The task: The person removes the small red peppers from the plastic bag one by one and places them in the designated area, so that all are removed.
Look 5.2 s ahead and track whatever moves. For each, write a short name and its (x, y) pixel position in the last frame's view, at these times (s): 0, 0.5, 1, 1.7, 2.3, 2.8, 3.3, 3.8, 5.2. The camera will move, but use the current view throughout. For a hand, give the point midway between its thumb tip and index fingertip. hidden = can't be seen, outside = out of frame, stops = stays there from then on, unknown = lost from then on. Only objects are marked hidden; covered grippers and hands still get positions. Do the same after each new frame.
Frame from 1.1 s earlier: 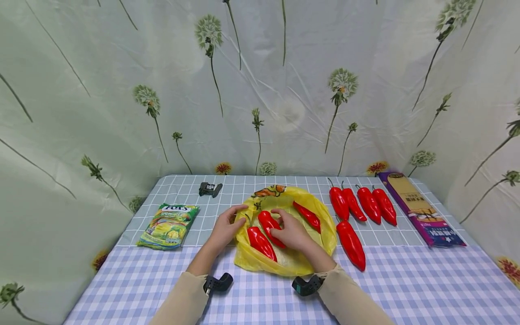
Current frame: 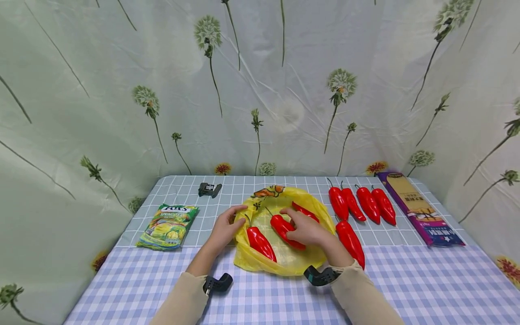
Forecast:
red pepper: (286, 231) (293, 226) (309, 221) (336, 220) (357, 223) (366, 229) (366, 236) (368, 240) (368, 241)
right hand: (280, 227) (286, 220) (304, 214) (330, 211) (353, 215) (362, 222) (362, 230) (364, 232) (340, 221)

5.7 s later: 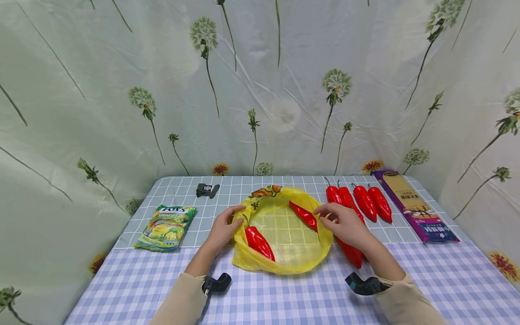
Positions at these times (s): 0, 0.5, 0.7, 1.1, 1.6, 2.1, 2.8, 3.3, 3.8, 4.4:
red pepper: (258, 243) (258, 243) (258, 243) (258, 243) (258, 243) (258, 241) (259, 242) (262, 242) (271, 237) (285, 230)
right hand: (316, 219) (300, 222) (290, 226) (276, 234) (263, 237) (257, 238) (256, 241) (259, 240) (269, 237) (280, 225)

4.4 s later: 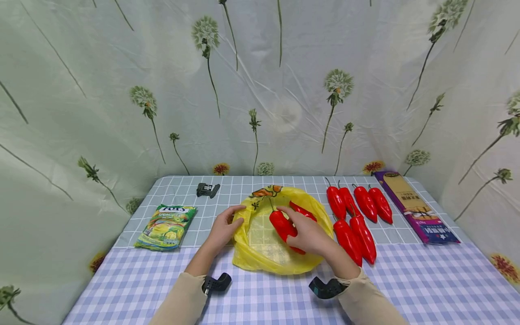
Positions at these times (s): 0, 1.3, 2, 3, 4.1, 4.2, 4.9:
red pepper: (285, 230) (332, 221) (356, 216) (378, 229) (379, 235) stops
right hand: (280, 225) (323, 211) (348, 204) (372, 218) (374, 221) (375, 219) (363, 207)

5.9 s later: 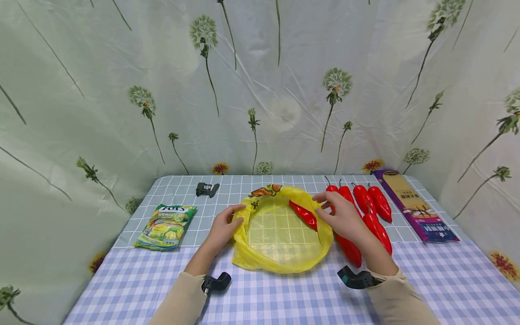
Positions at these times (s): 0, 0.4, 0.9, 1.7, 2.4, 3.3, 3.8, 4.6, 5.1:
red pepper: (304, 215) (304, 215) (301, 211) (298, 217) (295, 223) (294, 228) (291, 226) (296, 221) (303, 216)
right hand: (313, 208) (298, 213) (290, 212) (291, 216) (288, 225) (286, 228) (283, 222) (285, 214) (293, 209)

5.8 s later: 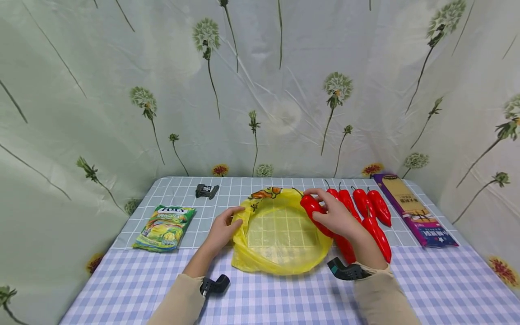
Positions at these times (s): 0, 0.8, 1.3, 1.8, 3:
red pepper: (317, 214) (338, 209) (354, 210) (371, 215) (395, 233)
right hand: (306, 207) (329, 202) (345, 201) (364, 204) (386, 219)

